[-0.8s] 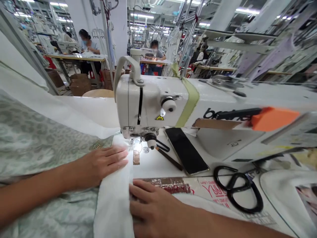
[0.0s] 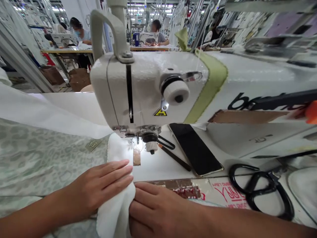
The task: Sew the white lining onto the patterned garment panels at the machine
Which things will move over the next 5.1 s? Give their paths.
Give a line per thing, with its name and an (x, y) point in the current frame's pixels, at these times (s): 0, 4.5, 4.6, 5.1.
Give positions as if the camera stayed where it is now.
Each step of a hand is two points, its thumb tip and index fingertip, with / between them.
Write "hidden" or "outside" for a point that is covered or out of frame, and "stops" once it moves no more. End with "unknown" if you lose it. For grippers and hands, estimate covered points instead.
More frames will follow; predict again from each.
white lining strip: (118, 202) (106, 190) (106, 229) (120, 205)
pale green leopard-print garment: (50, 162) outside outside (38, 168)
left hand: (117, 193)/(134, 180) outside/(101, 235) (105, 228)/(113, 210) (118, 184)/(129, 174)

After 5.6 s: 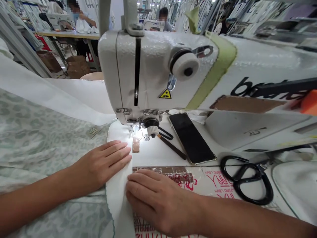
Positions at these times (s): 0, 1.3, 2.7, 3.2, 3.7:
white lining strip: (119, 185) (120, 177) (119, 173) (117, 176) (118, 173)
pale green leopard-print garment: (50, 145) (58, 135) (56, 127) (62, 126) (34, 127)
left hand: (120, 165)/(132, 159) (114, 171)/(125, 165) (120, 164)/(128, 161) (112, 162)/(128, 159) (119, 157)/(130, 152)
right hand: (131, 198)/(132, 202) (136, 168)/(130, 160) (139, 144)/(132, 141) (139, 141)/(133, 140) (140, 140)/(133, 136)

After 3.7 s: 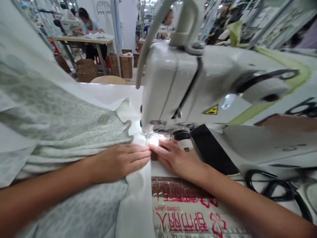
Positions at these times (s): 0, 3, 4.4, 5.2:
white lining strip: (139, 185) (132, 227) (138, 203) (138, 173)
pale green leopard-print garment: (62, 136) (67, 164) (89, 146) (87, 146)
left hand: (141, 168)/(150, 162) (131, 221)/(148, 204) (127, 199)/(144, 191) (132, 210)/(148, 204)
right hand: (158, 150)/(150, 145) outside (159, 177)/(151, 173) (162, 165)/(151, 161)

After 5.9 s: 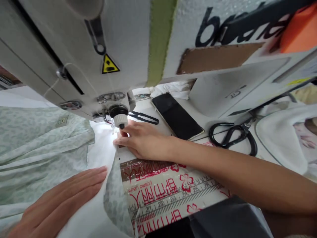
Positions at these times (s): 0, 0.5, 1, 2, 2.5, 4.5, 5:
white lining strip: (102, 162) (105, 164) (96, 146) (106, 164) (101, 203) (89, 208) (91, 212)
pale green leopard-print garment: (26, 158) (30, 158) outside outside outside outside outside
right hand: (124, 143)/(117, 144) (126, 150)/(120, 149) (120, 144)/(114, 144) (120, 136)/(117, 138) outside/(105, 227) unknown

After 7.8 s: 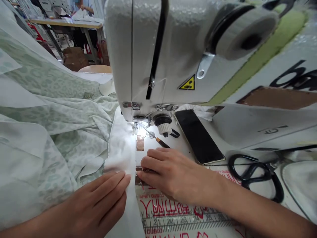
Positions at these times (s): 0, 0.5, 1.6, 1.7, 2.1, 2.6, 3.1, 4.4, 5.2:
white lining strip: (122, 160) (122, 163) (123, 184) (125, 181) (127, 177) (124, 177) (127, 173) (127, 169) (128, 170)
pale green leopard-print garment: (57, 136) (57, 134) (42, 131) (45, 126) (74, 124) (57, 127) (63, 127) (66, 115) (60, 115)
left hand: (115, 206)/(127, 194) (115, 214)/(130, 200) (118, 163)/(131, 155) (122, 153)/(133, 148) (129, 156)/(138, 152) (119, 159)/(135, 152) (114, 154)/(138, 152) (121, 165)/(134, 161) (123, 155)/(135, 154)
right hand: (143, 179)/(145, 177) (149, 167)/(143, 166) (144, 191)/(145, 193) (143, 191)/(144, 192) (145, 195)/(145, 199) (141, 197)/(133, 186) (140, 194)/(138, 188) (139, 173)/(133, 160) (137, 149)/(132, 138)

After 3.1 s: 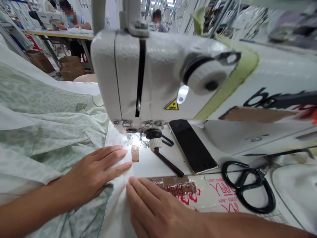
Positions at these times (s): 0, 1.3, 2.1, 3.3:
white lining strip: (119, 188) (119, 184) (121, 185) (113, 154)
pale green leopard-print garment: (52, 142) (55, 130) (49, 129) (11, 149)
left hand: (106, 167)/(131, 164) (112, 181)/(127, 175) (115, 170)/(127, 167) (34, 227)/(61, 197)
right hand: (133, 212)/(131, 205) (132, 188)/(127, 172) (130, 160)/(125, 149) (120, 221)/(125, 219)

